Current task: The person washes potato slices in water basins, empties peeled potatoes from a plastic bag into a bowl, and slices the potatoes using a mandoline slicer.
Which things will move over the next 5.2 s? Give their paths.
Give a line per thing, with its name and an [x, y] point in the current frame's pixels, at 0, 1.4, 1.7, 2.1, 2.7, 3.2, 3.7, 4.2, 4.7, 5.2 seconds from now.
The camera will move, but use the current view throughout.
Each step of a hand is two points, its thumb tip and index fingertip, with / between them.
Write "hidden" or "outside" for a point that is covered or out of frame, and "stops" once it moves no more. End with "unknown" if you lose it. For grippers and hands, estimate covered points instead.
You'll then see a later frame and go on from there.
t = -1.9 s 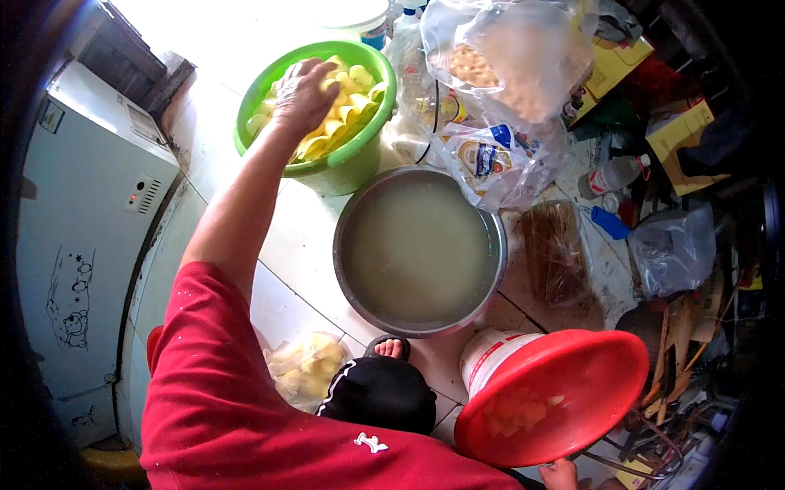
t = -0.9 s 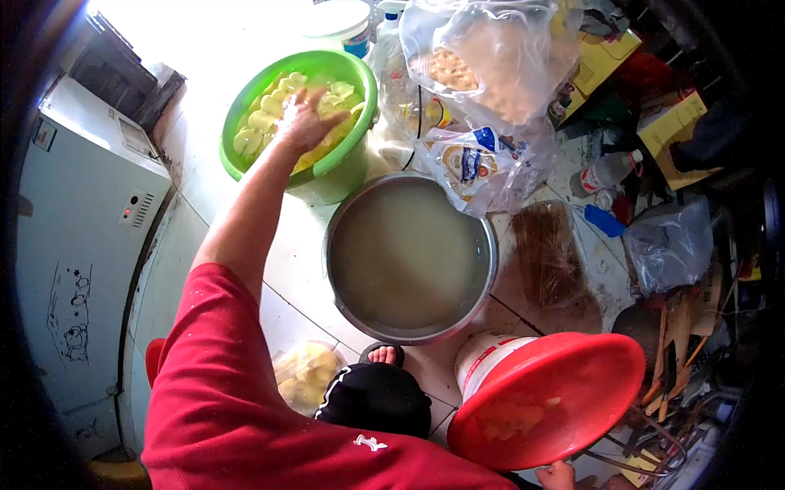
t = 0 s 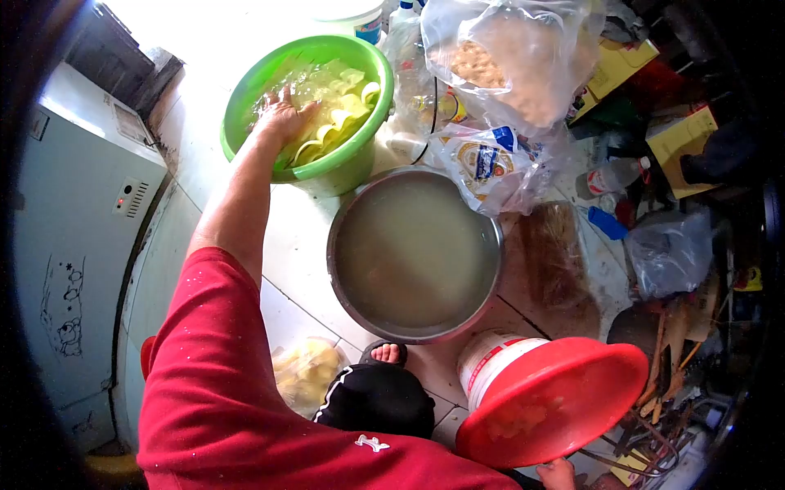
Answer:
red plastic basin: [552, 403] [552, 403] [552, 403] [553, 401] [544, 369] [547, 354] [566, 350] [572, 307] [575, 368] [545, 388]
heap of soaking potato slices: [316, 113] [309, 103] stops
left hand: [320, 103]/[288, 82] [353, 125]/[365, 109] [321, 93]/[328, 85] [530, 416]/[551, 389] [544, 358]/[547, 316] [522, 366]/[526, 345] [476, 438]/[477, 418] [464, 406]/[464, 379] [501, 438]/[500, 430] [498, 428]/[479, 415]
right hand: [539, 465]/[545, 454] [535, 474]/[542, 467] [537, 476]/[544, 468] [532, 488]/[544, 474] outside/[560, 482] [590, 457]/[597, 447] [580, 451]/[588, 441] [550, 457]/[557, 444] [592, 448]/[601, 437] [585, 453]/[592, 444]

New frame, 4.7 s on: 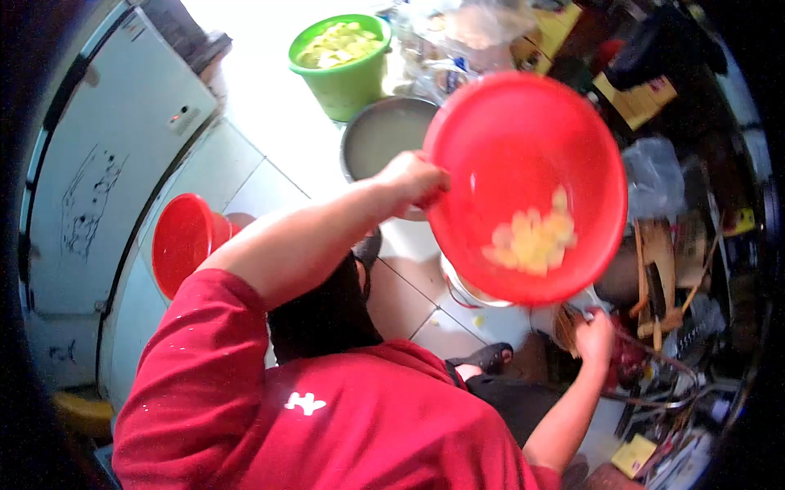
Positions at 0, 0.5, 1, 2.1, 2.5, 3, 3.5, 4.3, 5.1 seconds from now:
red plastic basin: [525, 187] [513, 242] [521, 240] [521, 246] [515, 246] stops
clear plastic potato bag: [303, 258] [303, 258] [303, 258] [296, 268] [254, 238] [324, 193] [554, 258] [577, 276] [542, 242]
pile of peeled potatoes: hidden hidden hidden hidden hidden hidden [515, 268] [528, 276] [501, 258]
left hand: [449, 182]/[448, 179] [458, 223]/[442, 220] [256, 190]/[242, 174] [280, 258]/[283, 260] [192, 206]/[198, 215] unknown
right hand: [580, 317]/[589, 310] [573, 321]/[580, 316] [552, 327]/[557, 311] [506, 358]/[513, 342] [510, 370]/[516, 355] [522, 355]/[542, 303] [616, 354]/[613, 337] [687, 289]/[679, 280] [592, 311]/[589, 308]

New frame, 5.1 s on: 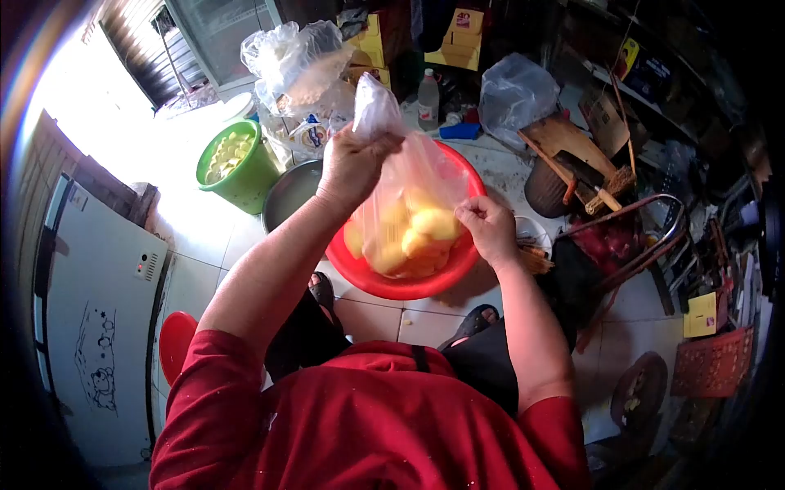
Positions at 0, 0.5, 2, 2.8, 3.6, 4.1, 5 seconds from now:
clear plastic potato bag: [402, 196] [383, 157] [589, 194] hidden hidden hidden hidden
pile of peeled potatoes: [402, 233] [403, 226] [410, 223] stops
left hand: [397, 140]/[394, 137] [318, 104]/[322, 106] [487, 468]/[491, 481] [511, 457]/[572, 478] [336, 232]/[325, 224] [336, 257]/[335, 257] [323, 251]/[306, 232]
right hand: [459, 209]/[463, 210] [443, 124]/[448, 127] [621, 230]/[622, 225] [574, 385]/[568, 380] [514, 401]/[507, 410] [497, 393]/[494, 399] [585, 231]/[583, 233]

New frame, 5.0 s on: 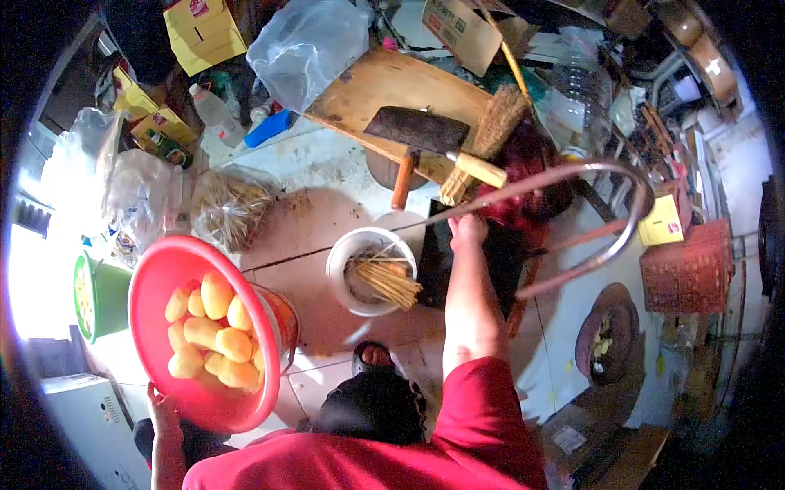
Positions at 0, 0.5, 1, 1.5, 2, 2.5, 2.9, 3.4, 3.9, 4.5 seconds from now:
yellow mandoline slicer: hidden hidden hidden hidden hidden [490, 216] [435, 339] outside [155, 430] [157, 412]
pile of peeled potatoes: [212, 333] [207, 340] [203, 341] [204, 338] [210, 331] [212, 354] stops
left hand: [170, 396]/[153, 378] [171, 403]/[151, 384] [177, 407]/[156, 389] [179, 405]/[158, 387] [176, 392]/[156, 371] [173, 388]/[146, 368] [195, 466]/[152, 446] outside [169, 462]/[159, 434] [155, 436]/[157, 418]
right hand: [465, 202]/[463, 204] [482, 175]/[481, 178] [483, 174]/[482, 177] [484, 174]/[483, 177] [488, 187]/[485, 187] [465, 252]/[466, 249] [455, 378]/[442, 361] outside outside/[203, 483] [245, 457]/[243, 443]

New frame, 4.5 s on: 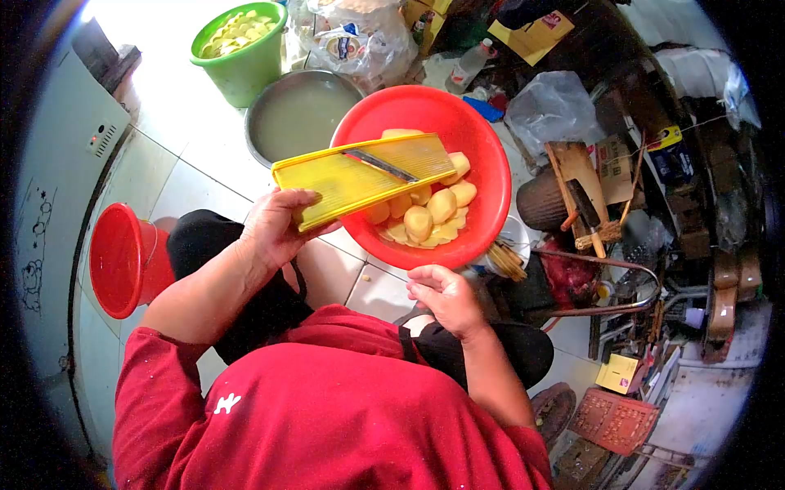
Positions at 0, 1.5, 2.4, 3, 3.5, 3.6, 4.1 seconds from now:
yellow mandoline slicer: [363, 179] [311, 132] [287, 123] [288, 124] [272, 138] [270, 141] [279, 167]
pile of peeled potatoes: [426, 198] [412, 189] [416, 188] [431, 188] [442, 185] [432, 180] [418, 162]
left hand: [312, 192]/[320, 182] [237, 125]/[256, 113] [224, 115]/[246, 102] [222, 121]/[248, 108] [199, 130]/[226, 112] [195, 133]/[222, 117] [200, 140]/[231, 129]
right hand: [411, 289]/[409, 277] [438, 220]/[455, 198] [446, 171]/[458, 146] [379, 220]/[369, 194] [388, 222]/[375, 188] [401, 227]/[386, 190] [431, 236]/[431, 196]

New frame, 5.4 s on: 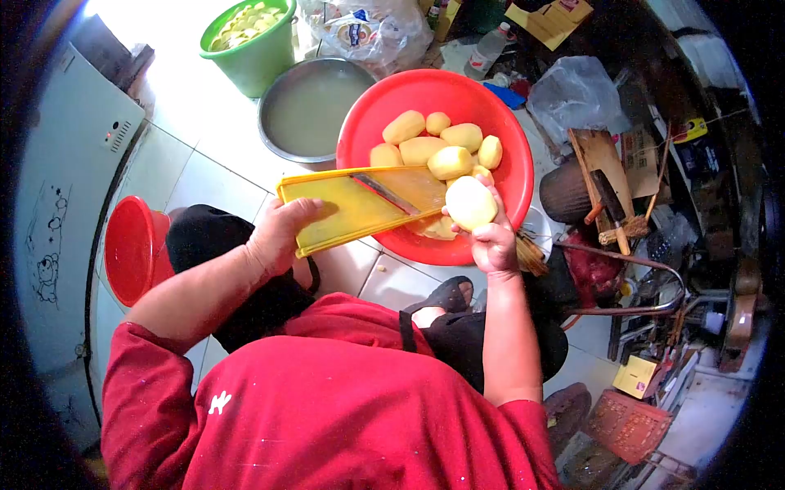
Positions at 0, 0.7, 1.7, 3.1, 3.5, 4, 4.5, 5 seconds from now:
yellow mandoline slicer: [362, 206] [343, 200] [330, 200] [328, 206] [328, 206] [331, 204] [329, 204] [336, 205]
large peeled potato: [470, 203] [441, 191] [387, 192] [365, 204] [377, 195] [413, 185] [370, 200] [421, 190]
left hand: [317, 203]/[330, 198] [306, 169]/[316, 165] [311, 177]/[318, 172] stops
right hand: [480, 230]/[479, 177] [436, 199]/[453, 169] [381, 209]/[396, 167] [359, 216]/[386, 170] [366, 207]/[394, 169] [393, 192]/[420, 164] [366, 209]/[391, 168] [417, 189]/[435, 168]

